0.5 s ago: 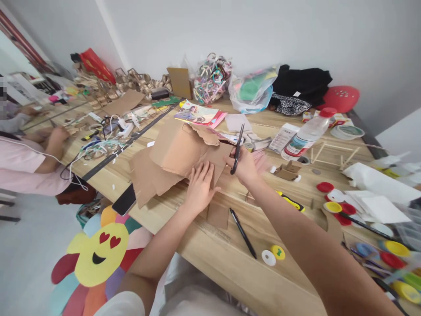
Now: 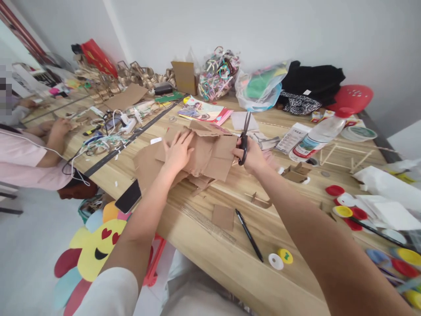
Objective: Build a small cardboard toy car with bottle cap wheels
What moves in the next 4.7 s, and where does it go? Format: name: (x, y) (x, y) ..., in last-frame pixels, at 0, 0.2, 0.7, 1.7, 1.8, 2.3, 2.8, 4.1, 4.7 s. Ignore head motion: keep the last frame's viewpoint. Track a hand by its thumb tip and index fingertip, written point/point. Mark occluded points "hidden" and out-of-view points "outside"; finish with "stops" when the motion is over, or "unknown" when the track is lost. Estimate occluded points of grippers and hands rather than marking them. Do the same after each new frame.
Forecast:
black scissors: (244, 139) (246, 143) (250, 127) (253, 200) (253, 195) (253, 195) (251, 187) (244, 177) (242, 177)
torn cardboard box with pink print: (194, 155) (195, 157) (190, 156) (202, 151) (204, 151) (206, 155) (206, 153) stops
left hand: (190, 148)/(195, 134) (186, 152)/(190, 145) (215, 172)/(207, 177) (228, 156)/(236, 170) (230, 157)/(238, 171) (235, 169)/(238, 171) (237, 167)/(238, 174) (231, 166)/(231, 175) (234, 166)/(235, 179)
right hand: (224, 149)/(238, 145) (226, 148)/(241, 147) (229, 141)/(243, 134) (242, 185)/(239, 204) (239, 180)/(237, 200) (232, 181)/(246, 203) (233, 171)/(244, 196) (228, 156)/(233, 181) (225, 165)/(235, 185)

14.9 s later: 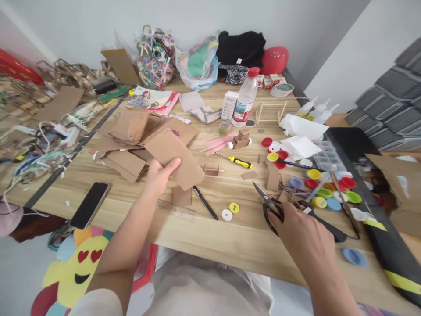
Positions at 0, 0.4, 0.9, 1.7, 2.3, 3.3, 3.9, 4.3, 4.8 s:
black scissors: (269, 205) (266, 209) (281, 240) (252, 228) (243, 192) (237, 230) (242, 219) (240, 218) (243, 220)
rectangular cardboard piece: (174, 158) (170, 171) (159, 172) (188, 201) (220, 180) (217, 156) (230, 158) stops
left hand: (182, 158)/(175, 150) (175, 167)/(171, 167) (157, 164)/(156, 166) (189, 189)/(182, 189) (223, 195)/(218, 200) (226, 180)/(212, 184) (236, 188)/(223, 188) stops
right hand: (271, 207)/(273, 217) (268, 210)/(271, 222) (271, 241)/(267, 241) (249, 233)/(253, 237) (223, 197)/(236, 198) (239, 241)/(220, 224) (241, 223)/(227, 220) (242, 226)/(231, 225) (248, 230)/(233, 228)

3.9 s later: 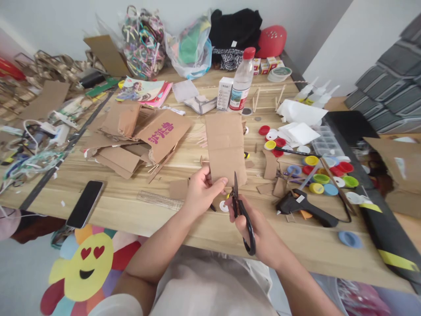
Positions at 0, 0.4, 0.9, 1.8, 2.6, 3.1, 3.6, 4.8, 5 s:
black scissors: (239, 209) (237, 208) (240, 210) (240, 207) (247, 209) (263, 225) (258, 220) (253, 218) (254, 220)
rectangular cardboard piece: (226, 147) (225, 148) (227, 149) (229, 147) (239, 161) (260, 174) (250, 171) (243, 178) (243, 178)
left hand: (232, 179)/(219, 179) (232, 179)/(218, 178) (231, 180)/(219, 180) (236, 177)/(221, 180) (242, 175)/(224, 190) (258, 187)/(243, 203) (252, 182)/(233, 198) (245, 172)/(222, 190) (241, 172)/(221, 191)
right hand: (238, 214)/(225, 211) (239, 217)/(228, 216) (245, 221)/(231, 218) (226, 204)/(233, 217) (243, 215)/(241, 221) (261, 228)/(252, 237) (252, 224)/(248, 232) (249, 213)/(239, 229) (253, 218)/(238, 228)

